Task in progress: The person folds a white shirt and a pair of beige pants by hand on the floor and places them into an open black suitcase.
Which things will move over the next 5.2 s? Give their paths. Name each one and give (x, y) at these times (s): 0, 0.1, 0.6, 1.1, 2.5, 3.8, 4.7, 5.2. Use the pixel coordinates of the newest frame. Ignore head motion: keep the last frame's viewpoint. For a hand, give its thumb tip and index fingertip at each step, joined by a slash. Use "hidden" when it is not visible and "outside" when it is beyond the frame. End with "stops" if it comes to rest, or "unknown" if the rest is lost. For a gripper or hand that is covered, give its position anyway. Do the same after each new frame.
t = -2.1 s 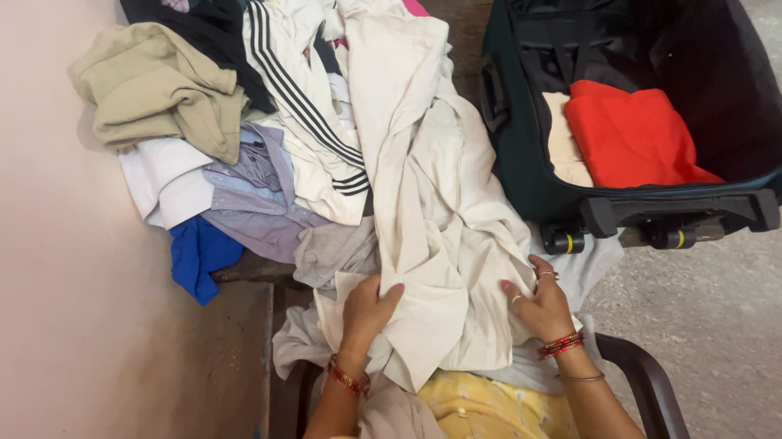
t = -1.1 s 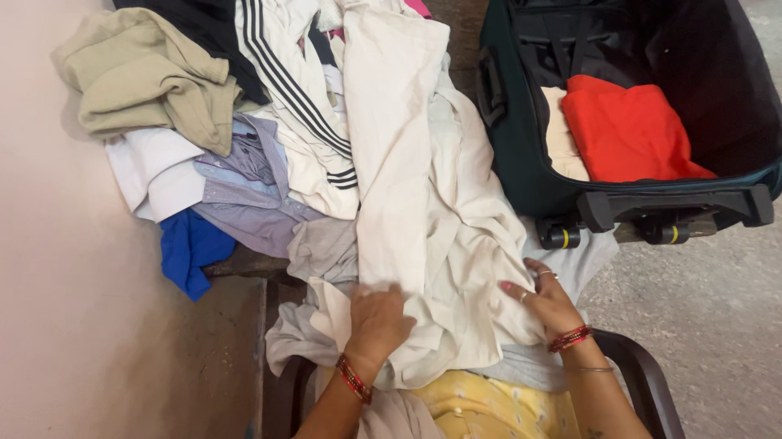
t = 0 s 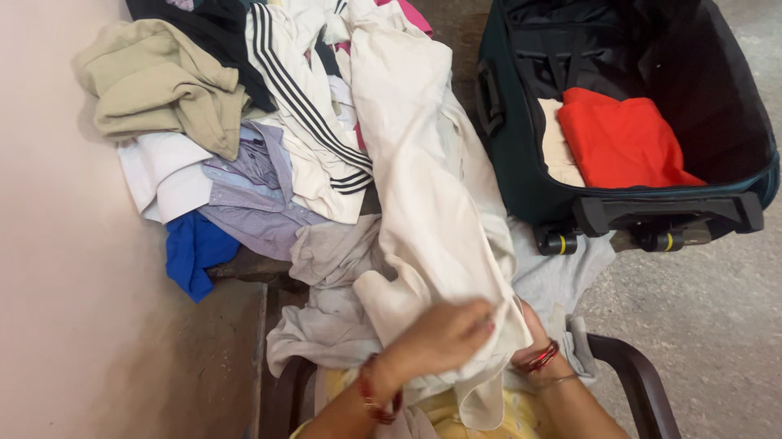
white shirt: (434, 213) (433, 212) (436, 216) (421, 213) (434, 222) (426, 165) stops
left hand: (496, 334)/(489, 325) (500, 373)/(482, 356) (404, 280)/(381, 274) (429, 348)/(414, 312) (425, 325)/(432, 315) (414, 267)/(393, 229) (431, 223)/(427, 225) (436, 235)/(423, 206)
right hand: (503, 287)/(469, 286) (505, 290)/(465, 297) (506, 313)/(512, 295) (438, 176)/(430, 165) (494, 303)/(484, 286) (476, 280)/(493, 238) (452, 257)/(467, 214) (444, 241)/(455, 202)

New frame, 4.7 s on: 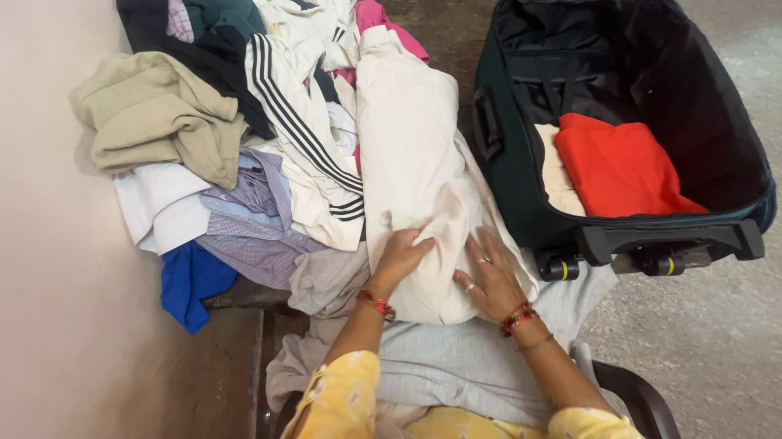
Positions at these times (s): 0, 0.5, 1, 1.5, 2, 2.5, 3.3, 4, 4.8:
white shirt: (425, 189) (428, 186) (426, 193) (428, 186) (428, 212) (430, 202) (430, 203) (426, 236) (423, 221)
left hand: (435, 241)/(430, 242) (440, 255)/(428, 226) (429, 318)/(425, 262) (402, 317)/(406, 280) (396, 282)/(388, 270) (424, 259)/(407, 226) (386, 301)/(394, 256) (378, 314)/(382, 308) (400, 236)/(379, 207)
right hand: (456, 275)/(470, 232) (448, 259)/(458, 220) (457, 277)/(466, 237) (492, 313)/(461, 265) (486, 292)/(484, 268) (442, 258)/(447, 228) (451, 291)/(458, 249) (488, 309)/(475, 301) (430, 244)/(447, 210)

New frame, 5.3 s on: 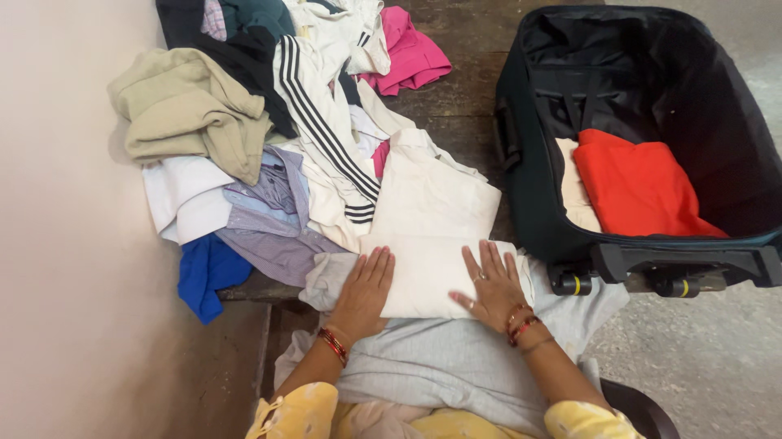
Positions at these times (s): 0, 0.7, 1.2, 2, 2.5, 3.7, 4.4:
white shirt: (433, 232) (433, 259) (429, 218) (427, 215) (426, 212) (614, 74) (538, 91)
light grey T-shirt: (440, 363) (440, 363) (440, 363) (434, 347) (428, 328) (498, 314) (498, 314)
left hand: (393, 321)/(391, 254) (393, 330)/(387, 319) (429, 232)/(416, 199) (379, 313)/(374, 276) (370, 229)/(358, 242) (595, 115)/(563, 76) (543, 176)/(544, 179)
right hand: (451, 292)/(465, 245) (502, 322)/(479, 305) (428, 235)/(431, 199) (425, 225)/(442, 191) (423, 260)/(451, 200) (625, 111)/(630, 81) (516, 150)/(511, 136)

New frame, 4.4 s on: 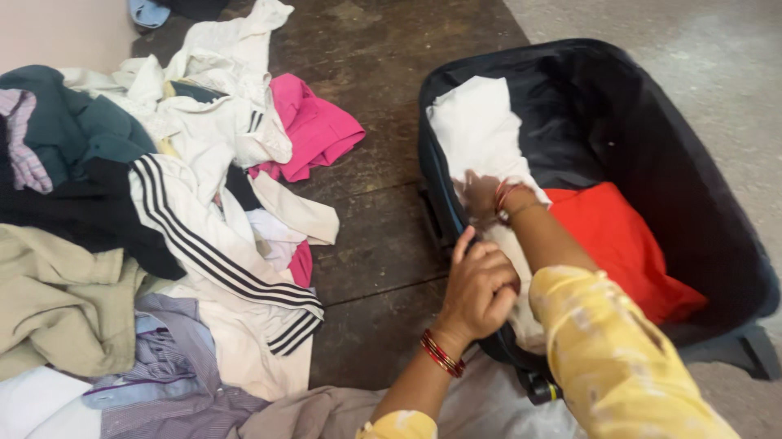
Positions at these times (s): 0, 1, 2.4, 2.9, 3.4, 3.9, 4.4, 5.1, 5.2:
white shirt: (479, 140) (492, 130) (514, 168) stops
beige pants: (61, 305) (61, 305) (456, 331) (442, 386) (402, 417) outside (376, 315) (369, 331) (369, 338)
left hand: (511, 290)/(512, 290) (511, 314)/(509, 264) outside/(380, 434) (366, 431)/(334, 384) (352, 420)/(349, 382) outside (329, 347)/(253, 331) outside outside
right hand: (470, 211)/(461, 193) (493, 198)/(498, 186) (560, 353)/(528, 324) outside outside outside/(439, 414) (451, 376)/(451, 311) (493, 424)/(501, 396) (513, 431)/(506, 398)

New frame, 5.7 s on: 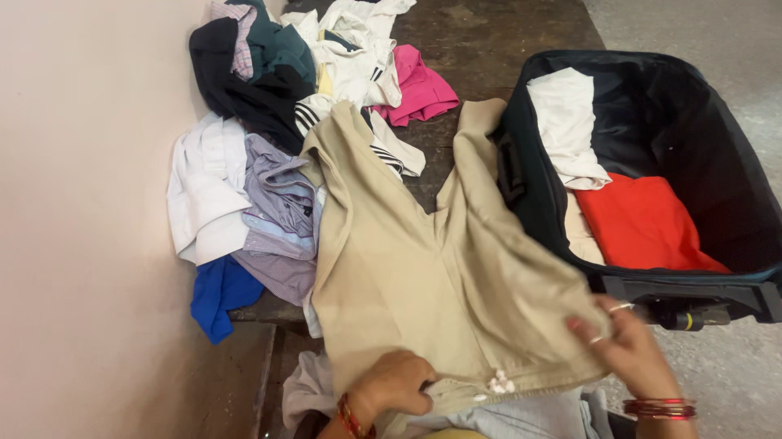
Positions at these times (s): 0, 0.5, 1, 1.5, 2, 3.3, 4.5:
beige pants: (434, 274) (429, 273) (407, 246) (393, 239) (409, 242) (408, 225) (387, 226)
left hand: (423, 405)/(425, 388) (434, 277)/(408, 233) (436, 284)/(410, 236) (437, 289)/(411, 241) (439, 287)/(416, 243) (439, 295)/(412, 250) (434, 292)/(418, 254)
right hand: (571, 321)/(591, 302) (493, 306)/(515, 268) (383, 175)/(406, 150) (389, 132)/(390, 140) (427, 139)/(427, 126) (500, 110)/(480, 104) (378, 200)/(374, 178)

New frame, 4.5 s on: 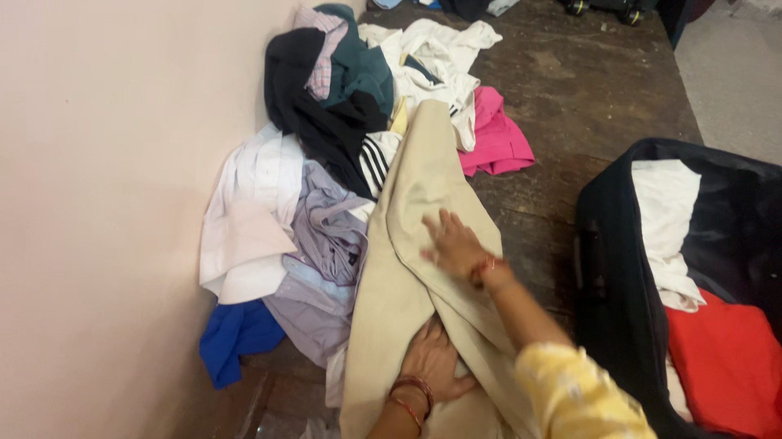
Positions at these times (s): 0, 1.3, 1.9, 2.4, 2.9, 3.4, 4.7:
beige pants: (434, 287) (450, 341) (447, 348) (447, 345) (443, 335) (442, 341) (473, 322)
left hand: (476, 382)/(462, 328) (382, 284)/(369, 277) (384, 299)/(376, 300) (382, 268)/(367, 244) (392, 376)/(353, 325) (462, 409)/(446, 350) (541, 420)/(525, 363)
right hand: (429, 254)/(427, 225) outside outside outside outside outside outside

